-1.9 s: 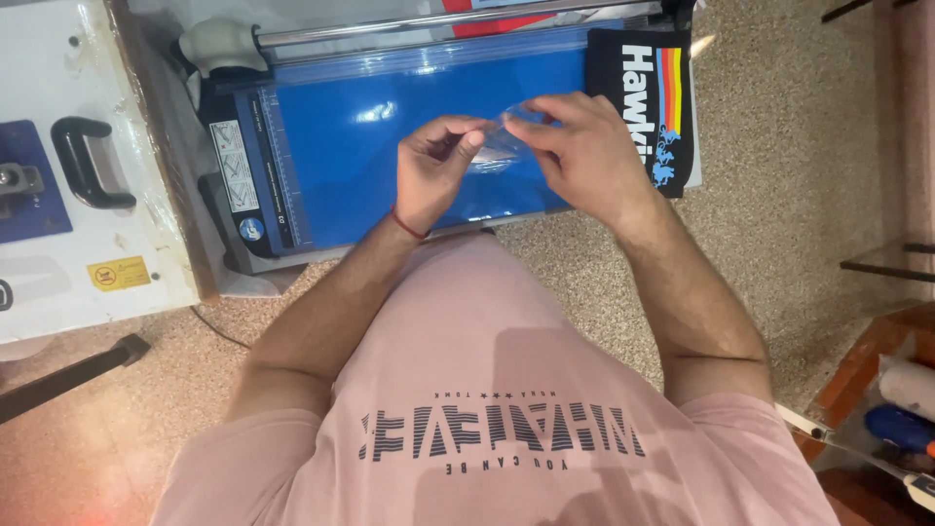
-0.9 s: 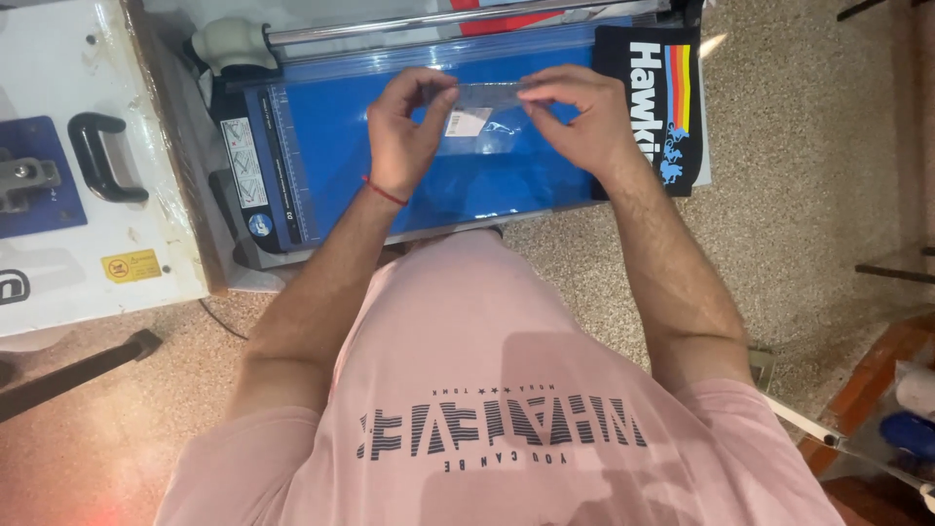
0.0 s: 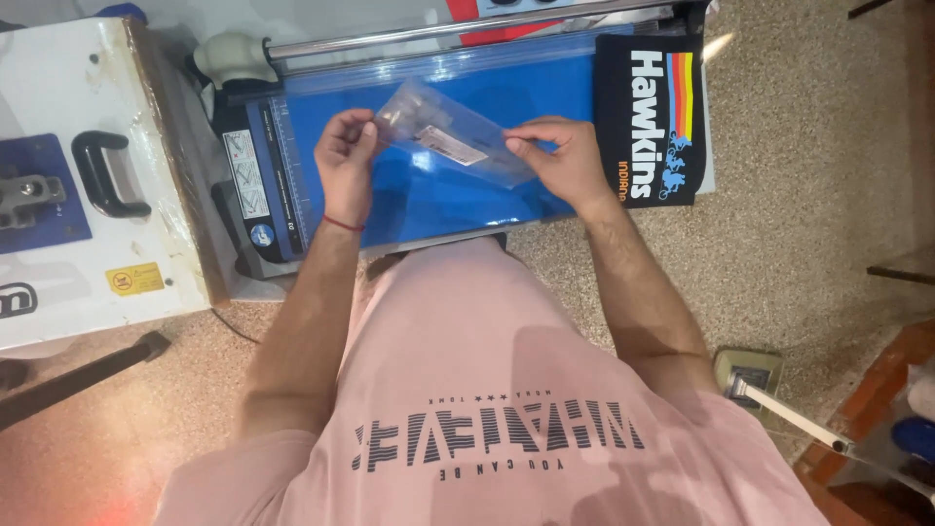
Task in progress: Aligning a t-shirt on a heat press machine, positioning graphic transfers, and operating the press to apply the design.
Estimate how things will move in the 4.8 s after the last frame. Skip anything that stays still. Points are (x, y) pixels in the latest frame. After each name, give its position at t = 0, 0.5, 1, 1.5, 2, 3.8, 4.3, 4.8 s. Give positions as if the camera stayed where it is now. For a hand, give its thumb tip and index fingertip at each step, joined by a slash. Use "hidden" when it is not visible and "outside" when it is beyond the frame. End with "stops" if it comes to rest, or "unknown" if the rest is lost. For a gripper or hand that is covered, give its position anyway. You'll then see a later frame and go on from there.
clear plastic bag with barcode label: (453, 137) (442, 177) (424, 164) (425, 156) (425, 156) (425, 156) (425, 156) (443, 165)
black Hawkins printed fabric: (652, 120) (652, 120) (645, 125) (660, 185) (651, 193) (743, 217) (676, 120) (468, 142)
glossy blue vinyl sheet: (443, 149) (443, 149) (443, 149) (443, 149) (443, 149) (443, 149) (443, 149) (482, 167)
blue snack packet: hidden hidden hidden (613, 154) (593, 164) hidden outside outside
left hand: (367, 123)/(367, 115) (414, 173)/(406, 173) (395, 151)/(359, 112) (620, 109)/(590, 60) (597, 129)/(612, 115) unknown
right hand: (506, 140)/(506, 134) (489, 161)/(486, 158) (639, 155)/(690, 145) (650, 227)/(647, 214) (651, 249)/(643, 229) (731, 291)/(736, 244) (674, 199)/(661, 172) (629, 199)/(684, 171)

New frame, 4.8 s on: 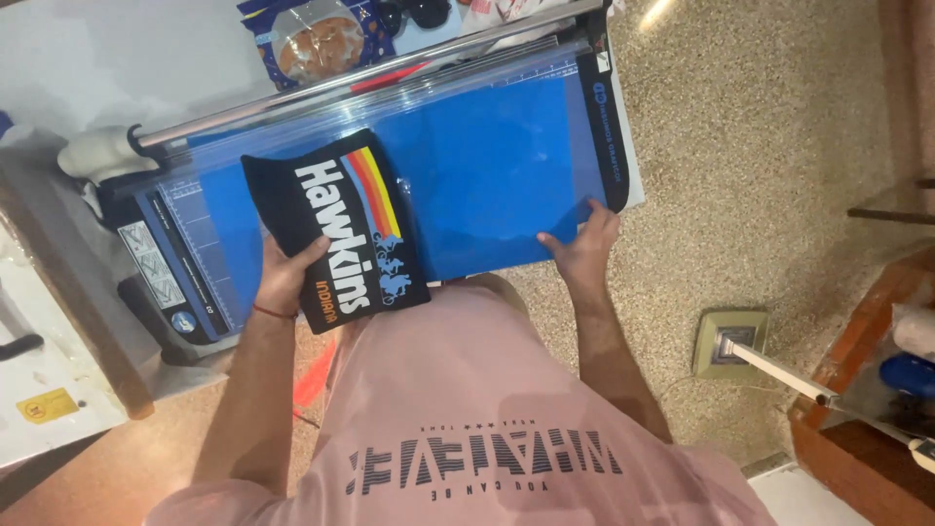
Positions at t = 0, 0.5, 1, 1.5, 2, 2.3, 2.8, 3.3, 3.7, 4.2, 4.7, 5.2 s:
clear plastic bag with barcode label: (349, 223) (370, 228) (395, 217) (392, 205) (383, 210) stops
black Hawkins printed fabric: (339, 229) (299, 221) (295, 227) stops
glossy blue vinyl sheet: (409, 197) (428, 182) (508, 196) (752, 326) (637, 290) (526, 224) (547, 232) (622, 237) (585, 134) (534, 165) (529, 155) (538, 171)
left hand: (341, 229)/(321, 218) (273, 224)/(254, 208) (415, 267)/(409, 224) (426, 263)/(413, 241) (562, 288)/(564, 270) (464, 225)/(447, 198) (529, 240)/(529, 193) (431, 382)/(431, 364) (404, 333)/(393, 335) (475, 209)/(469, 165) (517, 257)/(516, 207) (454, 267)/(412, 209)
right hand: (540, 235)/(591, 201) (580, 245)/(585, 232) (676, 266)/(689, 258) (889, 495)/(914, 499) (708, 415)/(770, 382) (608, 295)/(608, 296) (625, 307)/(626, 303) (729, 266)/(728, 264) (588, 77)/(588, 62) (506, 165)/(515, 121) (507, 163)/(519, 118) (513, 187)/(530, 131)

